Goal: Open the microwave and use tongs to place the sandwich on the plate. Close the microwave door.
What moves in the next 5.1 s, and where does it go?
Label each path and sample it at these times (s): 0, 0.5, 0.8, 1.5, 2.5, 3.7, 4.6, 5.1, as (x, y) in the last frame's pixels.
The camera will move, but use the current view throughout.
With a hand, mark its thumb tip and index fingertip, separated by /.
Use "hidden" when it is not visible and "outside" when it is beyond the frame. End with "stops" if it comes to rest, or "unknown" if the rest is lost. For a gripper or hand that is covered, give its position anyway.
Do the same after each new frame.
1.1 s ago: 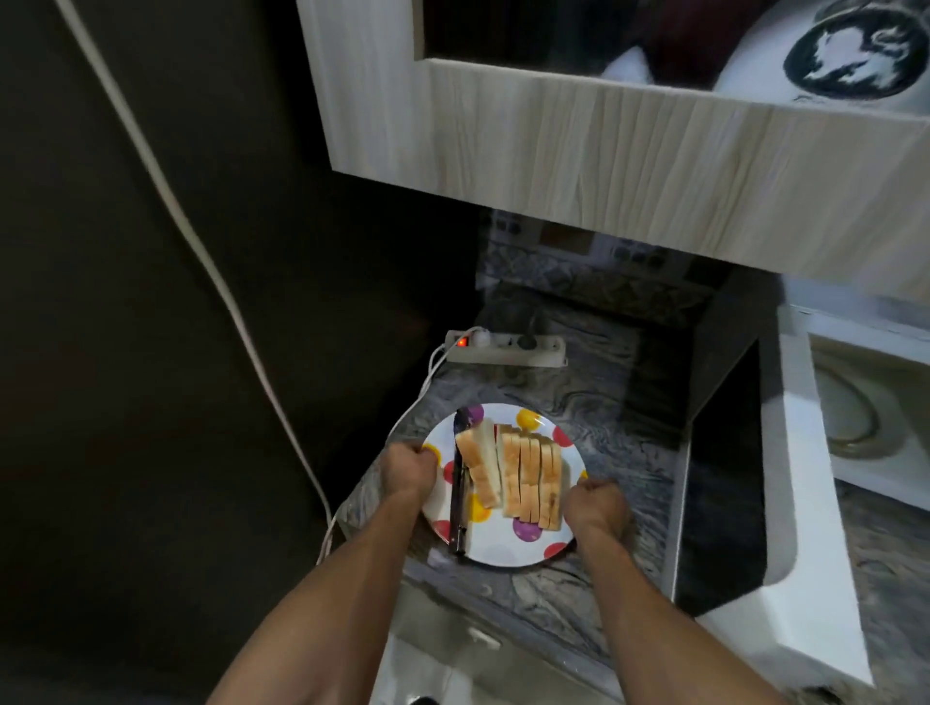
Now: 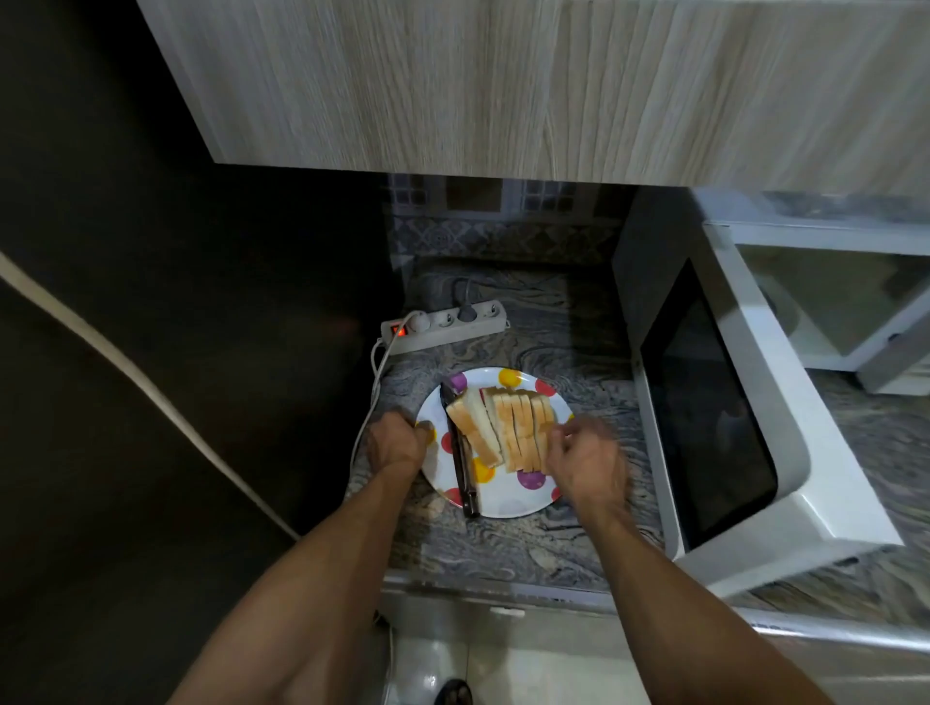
dark metal tongs: (459, 451) (470, 441) (472, 439) (475, 444) hidden (511, 474) stops
white microwave door with dark window: (722, 411) (722, 411) (722, 411) (722, 411) (769, 446) (787, 331) (783, 326) (769, 312)
left hand: (431, 424)/(414, 427) (427, 438)/(409, 440) (427, 438)/(413, 438) (432, 433)/(403, 431) (870, 418)/(874, 355) (906, 282)/outside (898, 262)/(912, 222) outside
right hand: (558, 427)/(565, 435) (470, 484)/(493, 500) (483, 482)/(499, 493) (491, 477)/(532, 470) outside outside outside outside

